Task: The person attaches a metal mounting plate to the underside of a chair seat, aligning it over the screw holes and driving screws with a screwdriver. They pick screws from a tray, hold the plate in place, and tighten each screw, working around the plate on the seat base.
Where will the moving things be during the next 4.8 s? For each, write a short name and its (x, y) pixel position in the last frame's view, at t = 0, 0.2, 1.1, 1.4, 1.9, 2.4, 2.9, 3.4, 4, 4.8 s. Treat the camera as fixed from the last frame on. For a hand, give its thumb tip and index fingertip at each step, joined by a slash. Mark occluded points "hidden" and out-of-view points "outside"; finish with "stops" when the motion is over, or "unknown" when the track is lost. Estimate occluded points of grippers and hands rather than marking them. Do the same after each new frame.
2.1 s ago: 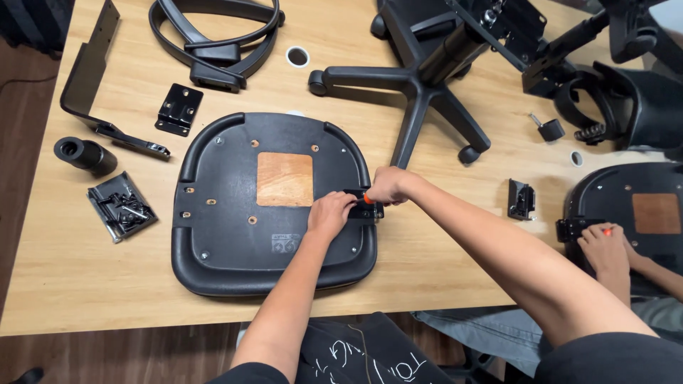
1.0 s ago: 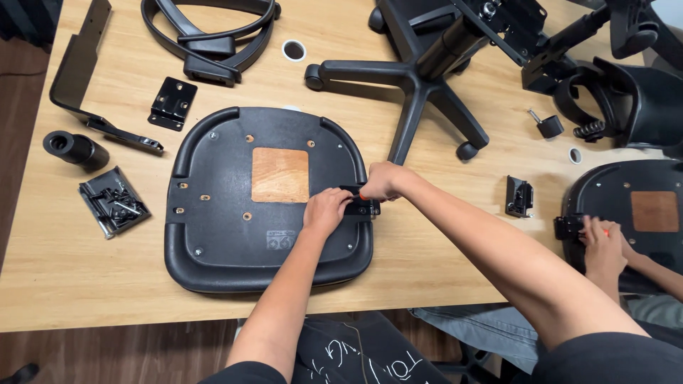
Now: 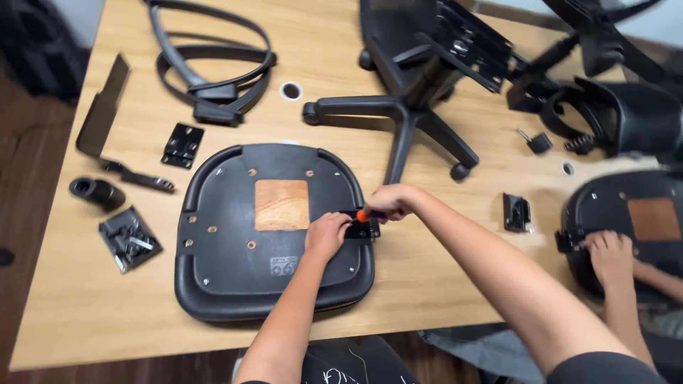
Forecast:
right hand: (365, 214)/(372, 220) (359, 216)/(376, 218) (371, 226)/(390, 227) (374, 224)/(387, 221) (352, 212)/(371, 223) (365, 223)/(378, 226) (366, 224)/(384, 226) (387, 227)/(382, 226) (376, 228)/(384, 222) (376, 223)/(379, 217)

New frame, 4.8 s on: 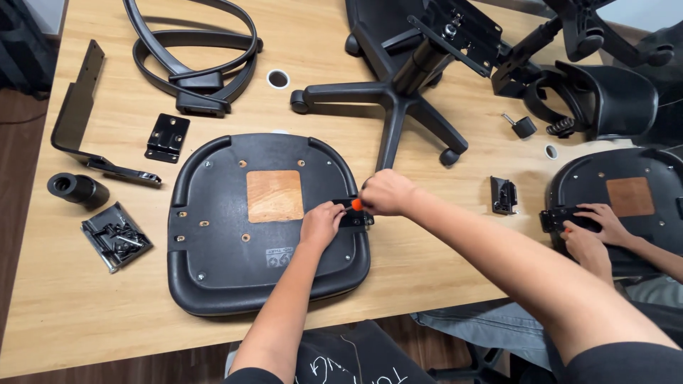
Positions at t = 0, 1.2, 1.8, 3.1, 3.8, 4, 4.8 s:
orange and blue screwdriver: (357, 204) (361, 208) (360, 201) (364, 203) (375, 192) (372, 195) (369, 195)
left hand: (343, 213)/(343, 210) (345, 213)/(343, 209) (342, 214)/(341, 208) (339, 212)/(339, 208) (373, 204)/(371, 187) (376, 210)/(374, 185) (368, 208)/(366, 192)
right hand: (369, 208)/(372, 202) (379, 208)/(364, 201) (363, 204)/(368, 198) (367, 196)/(379, 191) (371, 197)/(383, 183) (374, 201)/(373, 184) (379, 201)/(380, 183)

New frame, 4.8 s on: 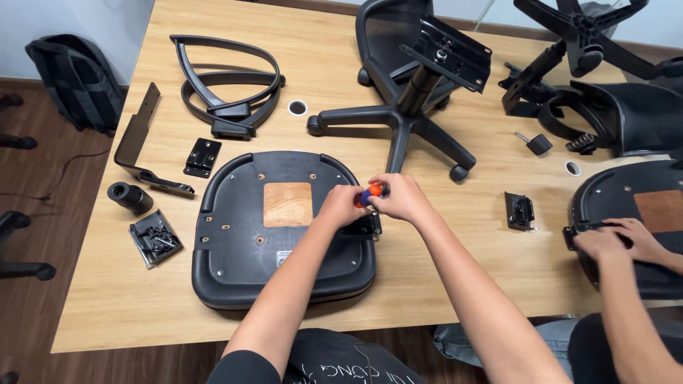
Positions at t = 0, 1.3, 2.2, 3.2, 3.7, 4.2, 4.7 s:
orange and blue screwdriver: (365, 197) (367, 207) (376, 205) (250, 212) (235, 196) (318, 180) (387, 198)
left hand: (367, 211)/(366, 197) (344, 225)/(354, 215) (346, 218)/(341, 214) (183, 234)/(177, 232) (163, 216)/(162, 214) (246, 162)/(248, 163) (348, 196)/(353, 171)
right hand: (371, 198)/(372, 183) (364, 201)/(368, 187) (394, 208)/(384, 194) (266, 209)/(257, 213) (252, 194)/(242, 197) (330, 178)/(323, 183) (397, 195)/(400, 197)

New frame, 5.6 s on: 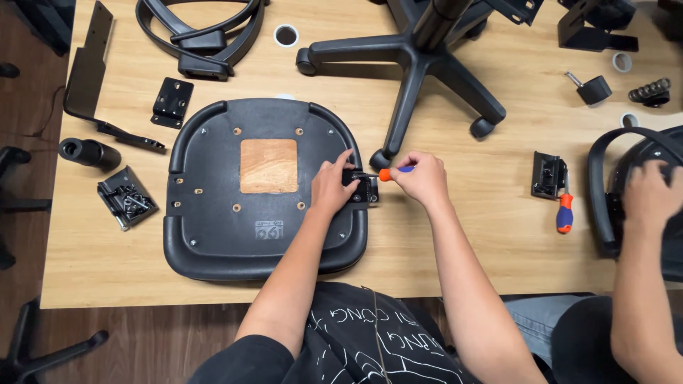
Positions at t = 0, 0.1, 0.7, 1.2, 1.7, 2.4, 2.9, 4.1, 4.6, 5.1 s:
orange and blue screwdriver: (386, 175) (386, 174) (384, 174) (378, 172) (368, 173) (366, 171) stops
left hand: (356, 183)/(351, 149) (357, 183)/(351, 150) (357, 183)/(353, 155) (356, 182)/(355, 164) (356, 180)/(357, 174) stops
right hand: (391, 171)/(400, 170) (391, 171)/(400, 169) (388, 170)/(397, 168) (382, 167)/(392, 166) (369, 166)/(383, 174) (370, 164)/(386, 162) (372, 164)/(385, 168) (377, 172)/(384, 172) (366, 149)/(378, 157) (372, 161)/(375, 157)

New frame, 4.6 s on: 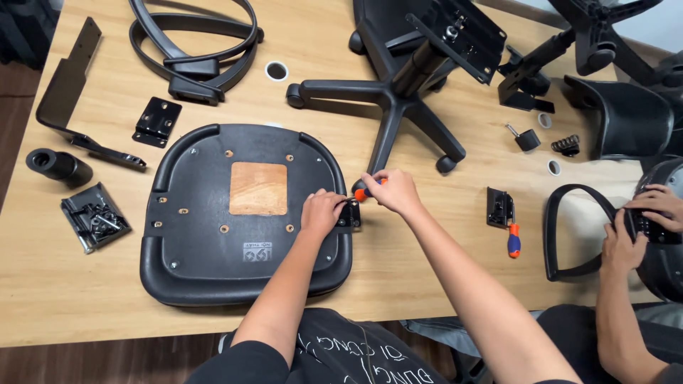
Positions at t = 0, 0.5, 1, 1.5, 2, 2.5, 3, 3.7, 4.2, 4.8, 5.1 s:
right hand: (363, 176)/(371, 184) (365, 188)/(367, 185) (373, 201)/(365, 188) (365, 182)/(378, 189) (371, 197)/(372, 182) (367, 188)/(375, 181) (359, 183)/(373, 167) (366, 193)/(367, 170) (366, 184)/(370, 171) (367, 173)/(377, 165) (371, 187)/(375, 169)

